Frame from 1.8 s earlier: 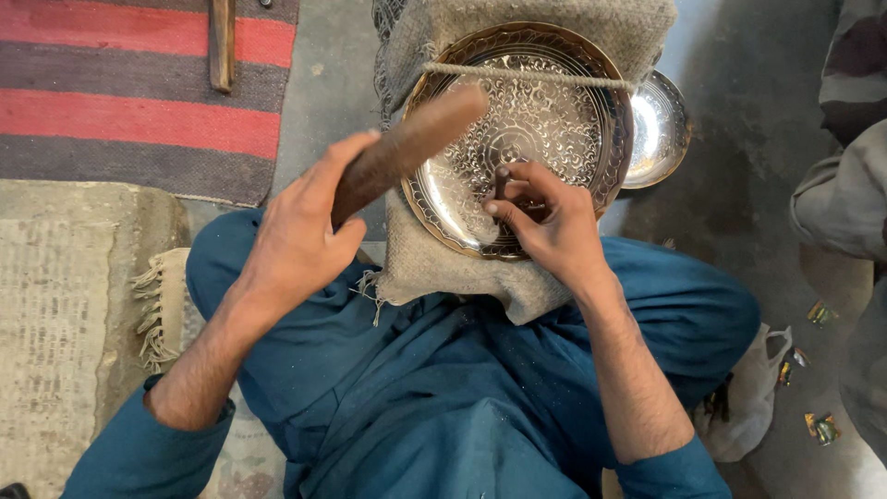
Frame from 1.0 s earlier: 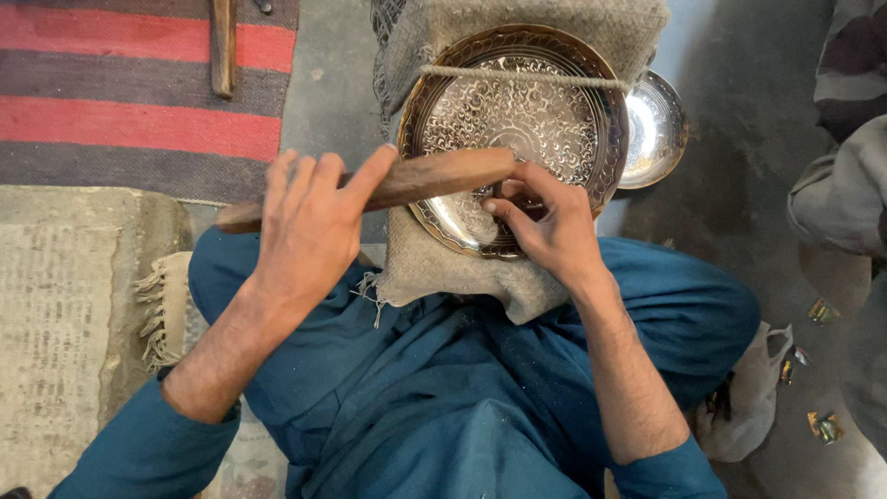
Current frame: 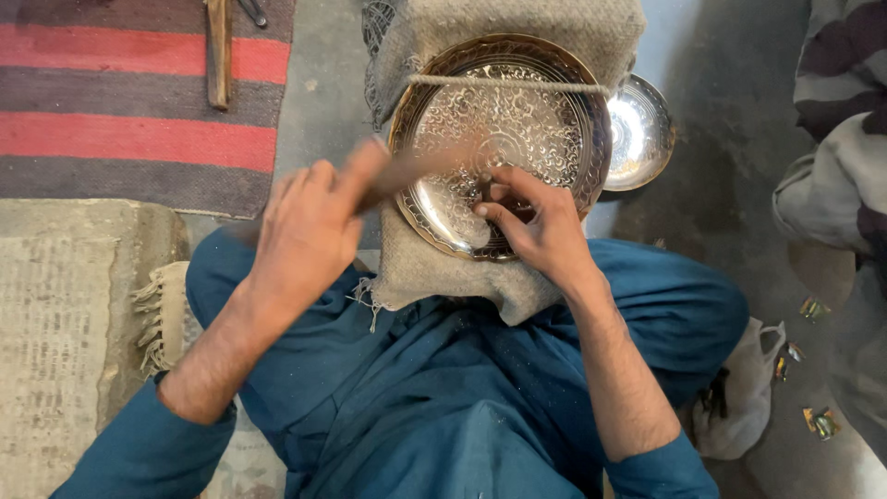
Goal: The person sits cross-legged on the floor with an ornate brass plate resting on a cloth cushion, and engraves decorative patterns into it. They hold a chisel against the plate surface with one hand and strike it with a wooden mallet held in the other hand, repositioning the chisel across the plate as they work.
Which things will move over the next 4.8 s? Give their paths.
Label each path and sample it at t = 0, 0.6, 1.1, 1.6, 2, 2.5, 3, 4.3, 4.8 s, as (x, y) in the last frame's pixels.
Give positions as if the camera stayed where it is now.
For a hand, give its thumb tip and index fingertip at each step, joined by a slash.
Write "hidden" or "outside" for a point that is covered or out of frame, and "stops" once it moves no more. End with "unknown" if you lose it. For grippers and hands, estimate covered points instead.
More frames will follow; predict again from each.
wooden stick mallet: (363, 193) (359, 167) (367, 192) (352, 180) (364, 174) (375, 173) (359, 178) (373, 171) (366, 146)
left hand: (357, 213)/(372, 139) (347, 213)/(362, 141) (352, 233)/(363, 166) (341, 191)/(390, 128) (340, 212)/(363, 142) (356, 202)/(378, 122) (348, 194)/(384, 128) (352, 188)/(384, 124) (355, 190)/(375, 124)

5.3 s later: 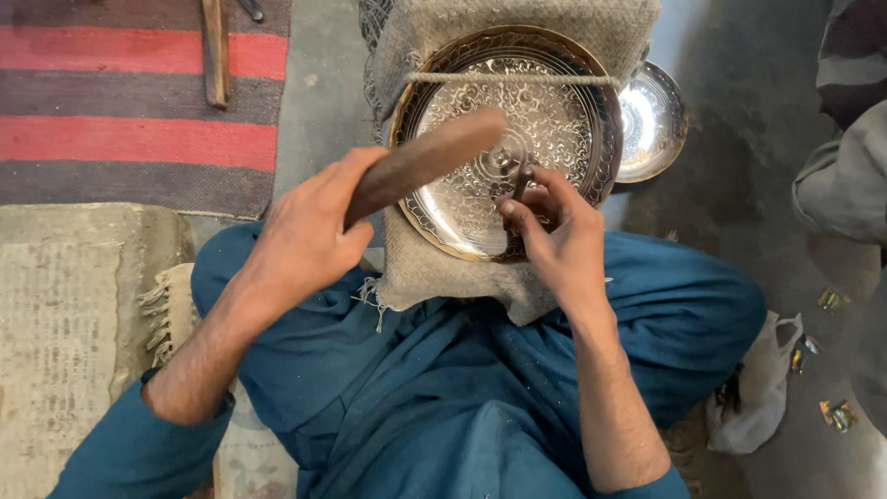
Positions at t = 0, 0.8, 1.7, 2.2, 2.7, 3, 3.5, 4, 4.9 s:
wooden stick mallet: (380, 186) (394, 143) (371, 167) (400, 157) (371, 168) (396, 153) (366, 168) (405, 162) (369, 134)
small metal chisel: (518, 190) (517, 198) (521, 194) (522, 190) (520, 192) (521, 192) (519, 193) (539, 206) (540, 202)
left hand: (364, 220)/(381, 150) (373, 182)/(407, 110) (368, 182)/(419, 118) (375, 185)/(410, 121) (366, 176)/(411, 118) (369, 183)/(411, 118) (358, 169)/(410, 111) (382, 193)/(418, 123) (386, 145)/(441, 105)
right hand: (508, 207)/(521, 175) (506, 213)/(524, 183) (507, 206)/(529, 175) (510, 203)/(529, 173) (510, 204)/(526, 169) (510, 205)/(526, 173) (511, 204)/(526, 174) (524, 214)/(546, 190) (524, 211)/(548, 191)

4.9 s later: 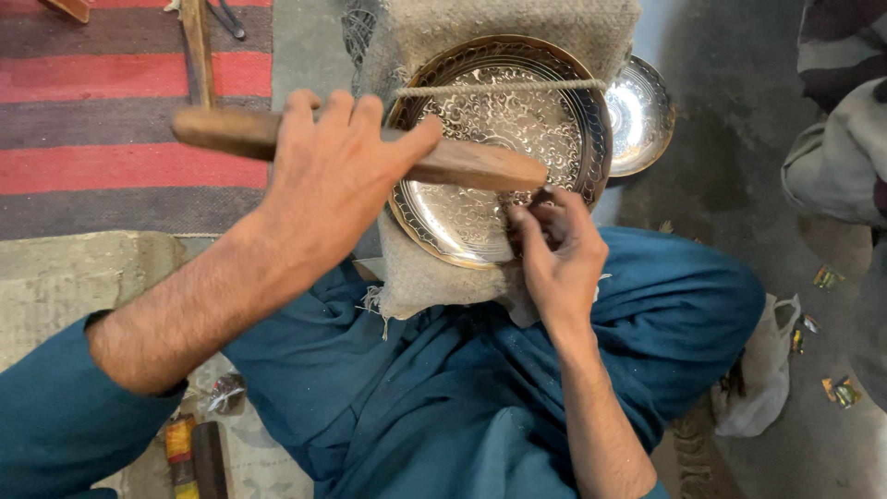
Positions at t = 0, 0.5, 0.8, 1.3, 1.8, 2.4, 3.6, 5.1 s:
wooden stick mallet: (360, 148) (414, 162) (391, 162) (434, 152) (383, 162) (424, 150) (360, 229) (362, 206)
small metal chisel: (534, 202) (534, 202) (530, 205) (534, 199) (534, 201) (534, 200) (499, 204) (498, 205)
left hand: (378, 158)/(430, 115) (391, 190)/(438, 119) (398, 175)/(450, 122) (398, 172)/(450, 116) (392, 163)/(447, 110) (398, 170)/(446, 100) (357, 271)/(359, 206) (353, 218)/(395, 149)
right hand: (519, 211)/(541, 191) (517, 211)/(541, 191) (516, 210)/(538, 192) (519, 210)/(541, 192) (520, 209)/(546, 186) (520, 210)/(544, 185) (491, 221)/(495, 185) (491, 219)/(499, 187)

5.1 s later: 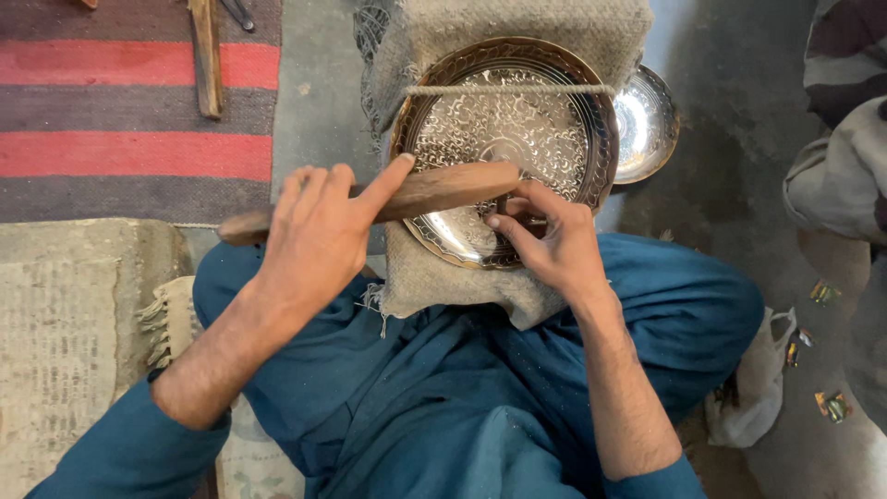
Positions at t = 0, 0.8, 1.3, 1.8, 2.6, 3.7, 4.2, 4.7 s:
wooden stick mallet: (369, 202) (379, 183) (371, 196) (385, 185) (348, 206) (387, 404) stops
small metal chisel: (502, 208) (500, 206) (500, 208) (506, 202) (593, 167) hidden (670, 160) (636, 138)
left hand: (357, 215)/(402, 147) (369, 214)/(395, 138) (362, 209)/(400, 143) (361, 220)/(393, 137) (332, 255)/(337, 178) (390, 273)/(389, 240) (430, 232)/(401, 205) (432, 227)/(405, 203)
right hand: (494, 221)/(504, 190) (495, 226)/(504, 190) (496, 224)/(501, 189) (500, 220)/(507, 184) (577, 182)/(590, 163) (489, 289)/(484, 267) (657, 156)/(644, 163) (606, 119)/(608, 102)

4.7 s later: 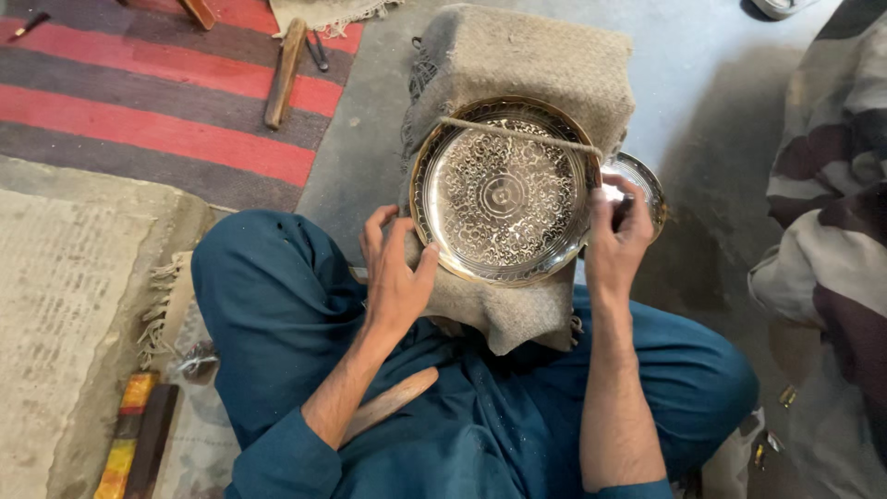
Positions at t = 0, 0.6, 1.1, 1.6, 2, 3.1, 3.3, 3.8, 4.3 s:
wooden stick mallet: (360, 420) (360, 420) (360, 420) (360, 420) (360, 420) (235, 324) (310, 306) (364, 206) (395, 156)
small metal chisel: (619, 211) (606, 220) (626, 246) (627, 247) (663, 222) (502, 184) (495, 182) stops
large engraved brass plate: (504, 191) (506, 192) (507, 196) (509, 210) (508, 199) stops
left hand: (435, 251)/(416, 225) (420, 218)/(416, 167) (498, 290)/(506, 265) (414, 240)/(405, 202) (418, 246)/(406, 207) (266, 355)/(258, 317) (333, 316)/(327, 291) (361, 234)/(361, 185) (371, 191)/(404, 118)
right hand: (596, 191)/(600, 178) (590, 201)/(588, 216) (616, 220)/(606, 229) (621, 245)/(618, 236) (661, 220)/(668, 210) (497, 197)/(498, 170) (486, 196)/(493, 163) (483, 199)/(489, 170) (483, 198)/(491, 170)

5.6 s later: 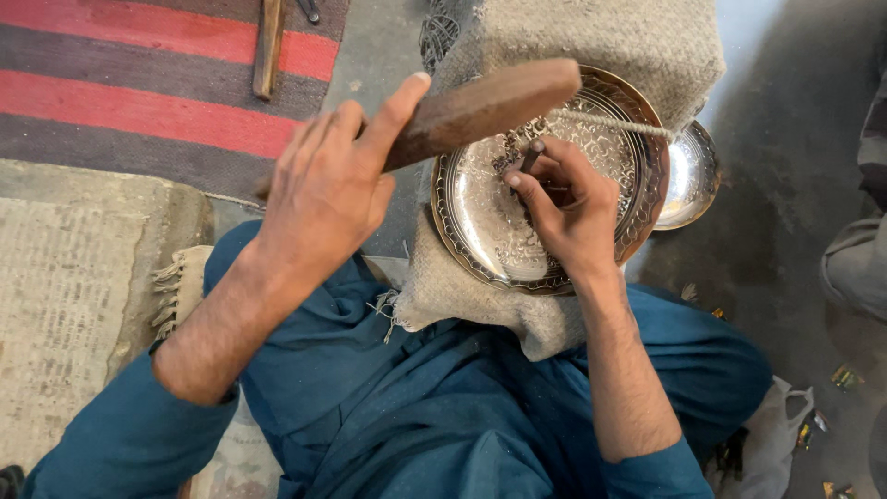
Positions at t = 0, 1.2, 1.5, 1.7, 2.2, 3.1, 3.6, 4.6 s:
wooden stick mallet: (413, 136) (412, 134) (373, 152) (391, 158) (402, 170) (402, 161) (392, 174) (381, 169)
left hand: (370, 160)/(420, 83) (368, 163)/(408, 87) (358, 149)/(414, 92) (373, 198)/(387, 113) (382, 210)/(402, 117) (374, 186)/(395, 109) (365, 177)/(402, 110) (364, 171)/(401, 108)
right hand: (515, 176)/(532, 142) (512, 179)/(526, 146) (516, 180)/(528, 147) (517, 186)/(522, 149) stops

